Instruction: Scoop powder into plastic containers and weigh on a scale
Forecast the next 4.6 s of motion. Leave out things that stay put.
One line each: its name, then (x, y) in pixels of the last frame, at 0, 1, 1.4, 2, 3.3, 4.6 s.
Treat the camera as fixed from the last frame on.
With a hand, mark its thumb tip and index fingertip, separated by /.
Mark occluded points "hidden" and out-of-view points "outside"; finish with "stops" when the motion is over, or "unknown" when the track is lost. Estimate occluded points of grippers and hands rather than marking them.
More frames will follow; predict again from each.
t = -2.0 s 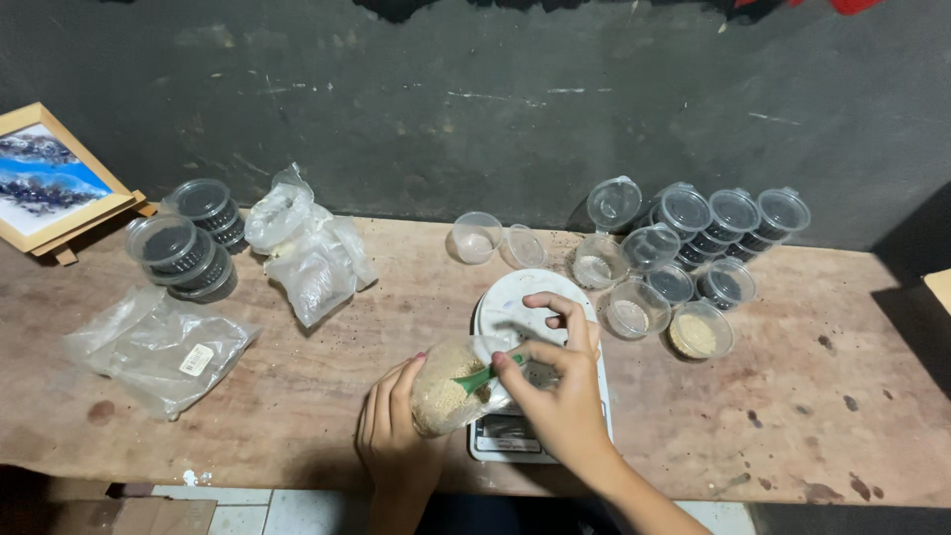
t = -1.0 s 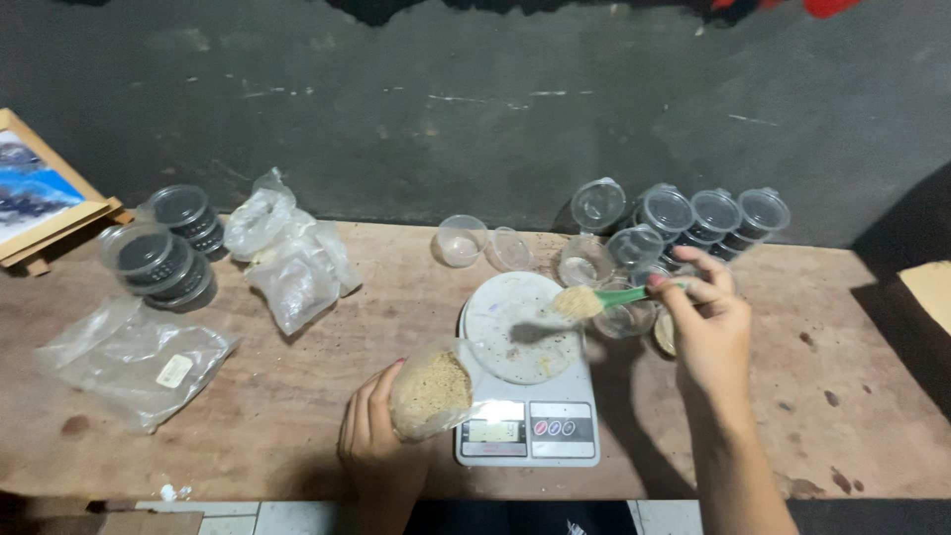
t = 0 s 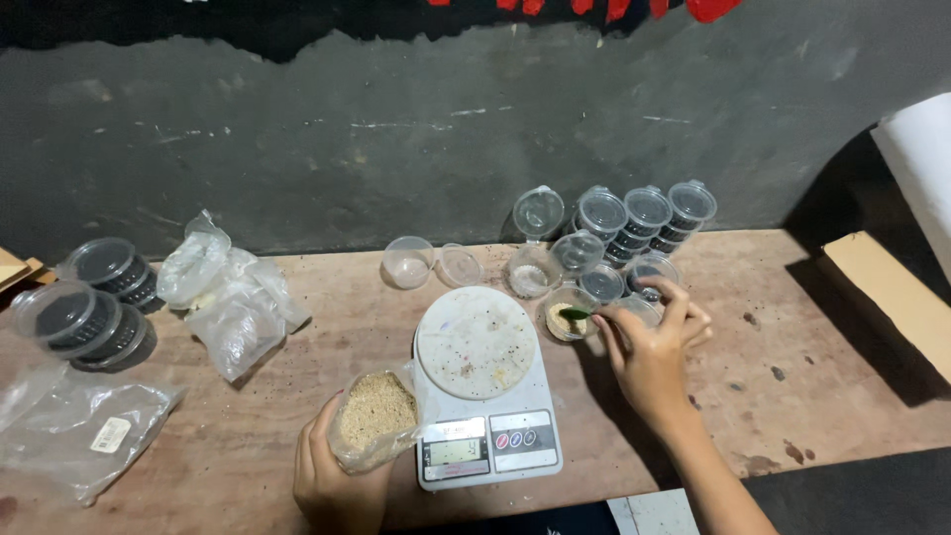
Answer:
green plastic spoon: (585, 314) (588, 289) (564, 306) (525, 302) (544, 336) (420, 431)
small clear cup with hinged lid: (568, 317) (568, 317) (567, 316) (518, 324) (468, 338) (468, 338)
left hand: (400, 408)/(342, 399) (393, 406)/(341, 398) (400, 410)/(340, 401) (384, 411)/(339, 399) (374, 416)/(334, 401) (359, 430)/(352, 402)
right hand: (592, 319)/(603, 317) (579, 347)/(588, 323) (581, 345)/(579, 343) (538, 350)/(543, 339) (578, 373)/(559, 357) (431, 412)/(414, 424)

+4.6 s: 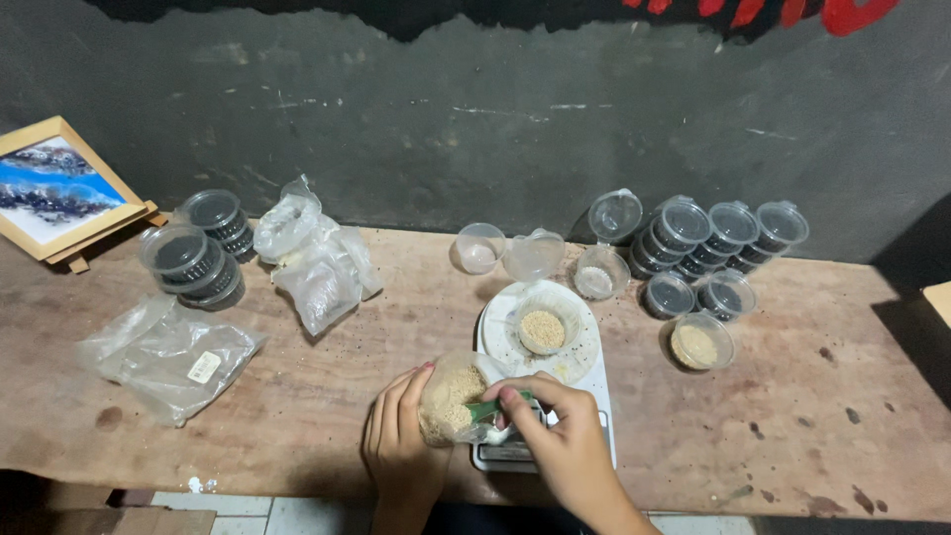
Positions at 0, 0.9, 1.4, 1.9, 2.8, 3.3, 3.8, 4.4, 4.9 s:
green plastic spoon: (490, 407) (541, 344) (579, 314) (575, 316) (600, 304) (604, 298) (497, 378) (487, 384) (525, 354)
left hand: (431, 397)/(427, 370) (427, 396)/(412, 365) (430, 402)/(410, 363) (436, 396)/(412, 362) (450, 391)/(411, 363) (457, 394)/(412, 361) (446, 392)/(412, 363) (441, 389)/(418, 365) (438, 388)/(416, 364)
right hand: (503, 391)/(484, 400) (581, 325)/(560, 328) (615, 297)/(597, 301) (603, 301)/(588, 304) (632, 295)/(620, 298) (629, 303)/(615, 299) (531, 374)/(513, 370) (506, 359)/(485, 373) (563, 329)/(542, 332)

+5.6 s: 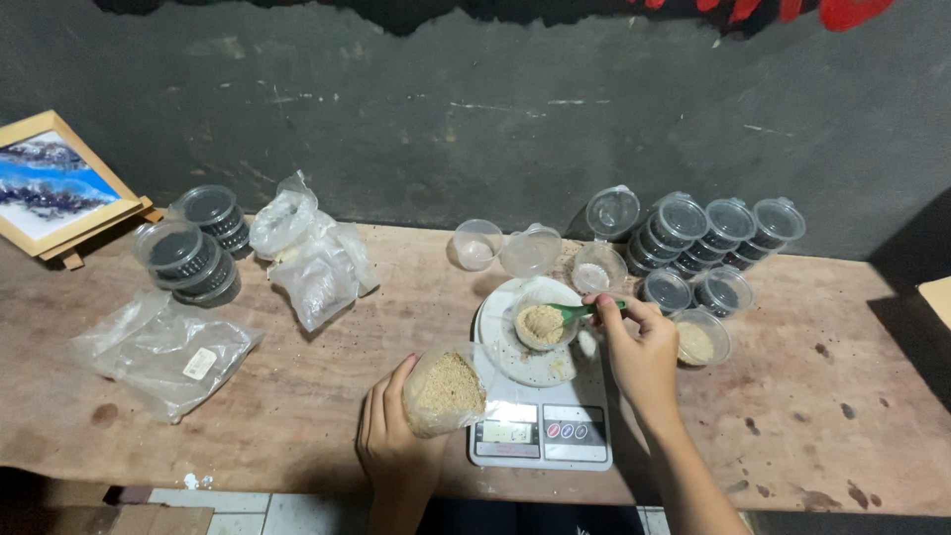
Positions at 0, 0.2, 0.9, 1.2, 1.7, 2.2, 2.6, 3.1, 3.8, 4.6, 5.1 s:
green plastic spoon: (571, 312) (581, 306) (594, 298) (595, 296) (557, 337) (464, 401) (492, 366) (576, 302) (584, 308) (568, 317) (447, 370)
left hand: (428, 393)/(411, 361) (447, 389)/(411, 362) (433, 387)/(411, 361) (448, 386)/(411, 361) (462, 390)/(412, 362) (439, 385)/(412, 363) (427, 389)/(413, 362) (436, 385)/(413, 362) (458, 390)/(412, 361) (459, 390)/(411, 362) (436, 382)/(411, 363)
right hand: (606, 298)/(587, 301) (616, 294)/(599, 295) (632, 294)/(613, 291) (620, 306)/(609, 299) (611, 332)/(590, 327) (478, 384)/(467, 397) (531, 337)/(508, 348) (619, 277)/(598, 286) (619, 294)/(601, 295) (610, 321)/(593, 313) (456, 379)/(449, 374)

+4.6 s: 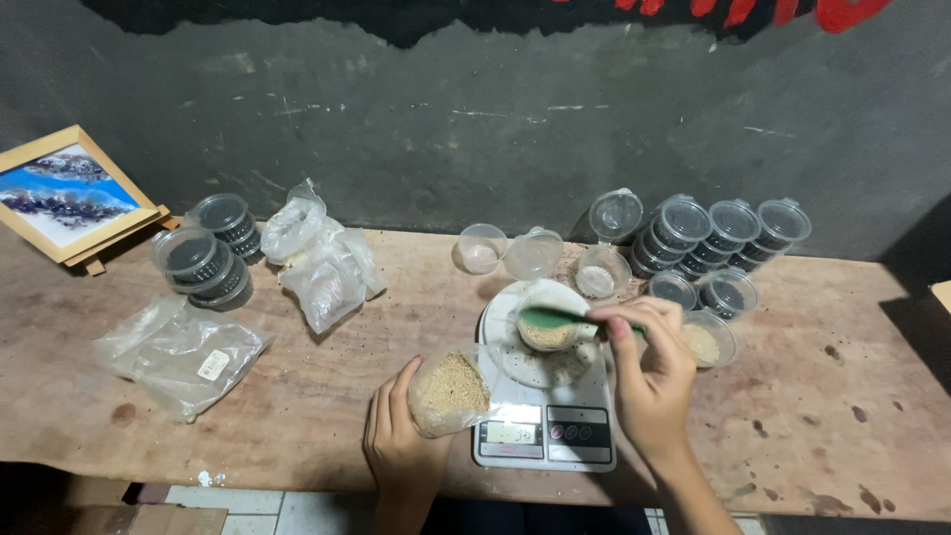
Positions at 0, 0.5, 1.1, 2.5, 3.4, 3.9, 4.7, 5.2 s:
green plastic spoon: (569, 318) (451, 369) (511, 355) (692, 350) (491, 389) (472, 380) (584, 308) (623, 308)
left hand: (463, 390)/(417, 363) (441, 382)/(416, 363) (434, 386)/(419, 362) (459, 389)/(416, 364) (441, 389)/(417, 364) (440, 389)/(417, 364) (436, 391)/(418, 365) (454, 389)/(416, 366)
right hand: (611, 321)/(594, 314) (459, 379)/(452, 374) (549, 330)/(527, 334) (755, 362)/(728, 355) (514, 382)/(503, 384) (507, 355)/(490, 365) (615, 300)/(600, 298) (671, 302)/(653, 302)

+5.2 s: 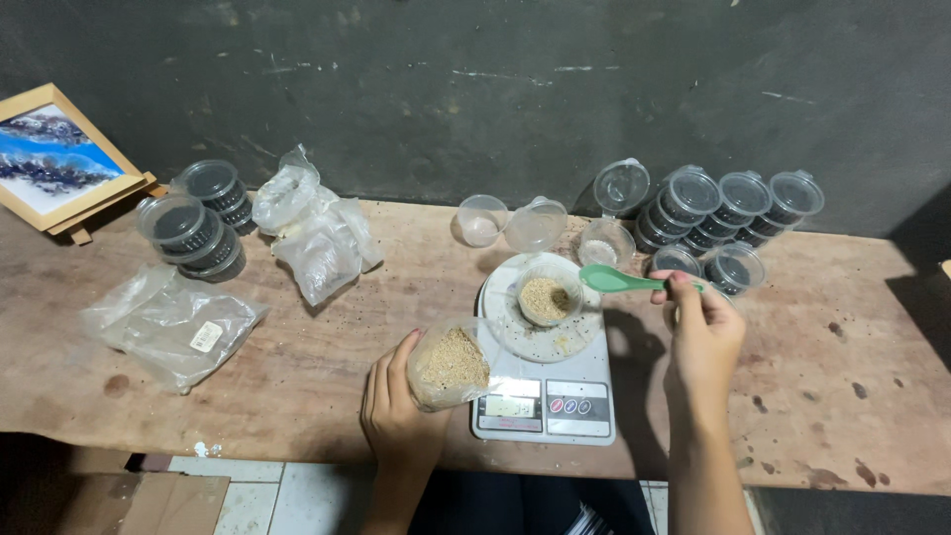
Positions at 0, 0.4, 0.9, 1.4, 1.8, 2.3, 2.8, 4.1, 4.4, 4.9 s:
green plastic spoon: (627, 281) (643, 274) (538, 336) (587, 282) (572, 291) (593, 283) (592, 284) (553, 323) (477, 359) (477, 359)
left hand: (453, 361)/(414, 337) (447, 358)/(416, 337) (455, 361)/(416, 336) (434, 366)/(416, 336) (455, 362)/(414, 337) (444, 362)/(415, 337) (458, 362)/(416, 336) (461, 364)/(416, 336) (431, 363)/(414, 336) (453, 358)/(414, 335)
right hand: (677, 275)/(659, 274) (693, 270)/(674, 267) (587, 320)/(564, 318) (619, 274)/(604, 278) (602, 275)/(590, 277) (641, 263)/(621, 273) (641, 263)/(619, 273) (597, 303)/(578, 304) (555, 329)/(544, 297) (524, 322)/(567, 244)

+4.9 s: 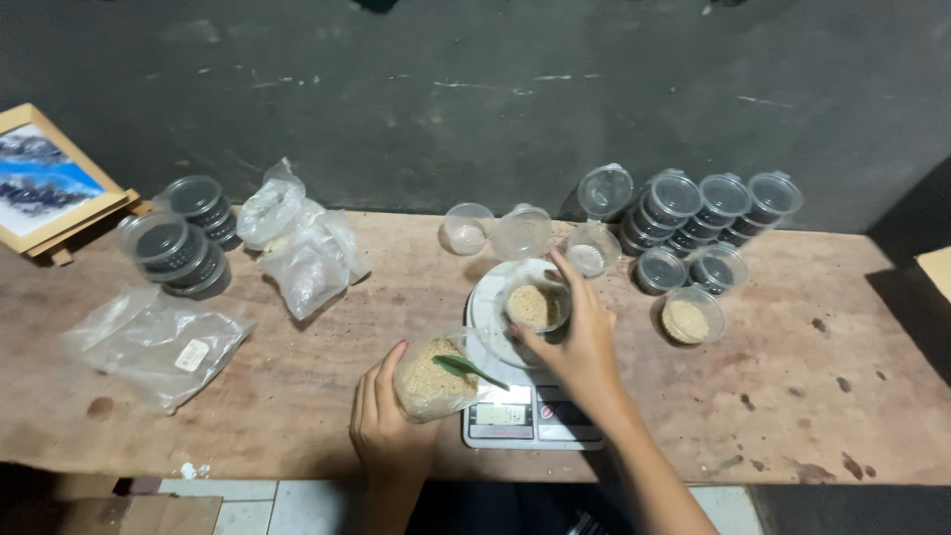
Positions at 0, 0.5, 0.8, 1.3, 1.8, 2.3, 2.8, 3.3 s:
small clear cup with hinged lid: (533, 306) (660, 366) stops
right hand: (511, 331)/(552, 252) (630, 382)/(691, 334) (685, 338)/(749, 290) (644, 390)/(650, 368) (635, 390)/(636, 349) (640, 392)/(634, 347) (627, 404)/(644, 347) (628, 402)/(684, 353)

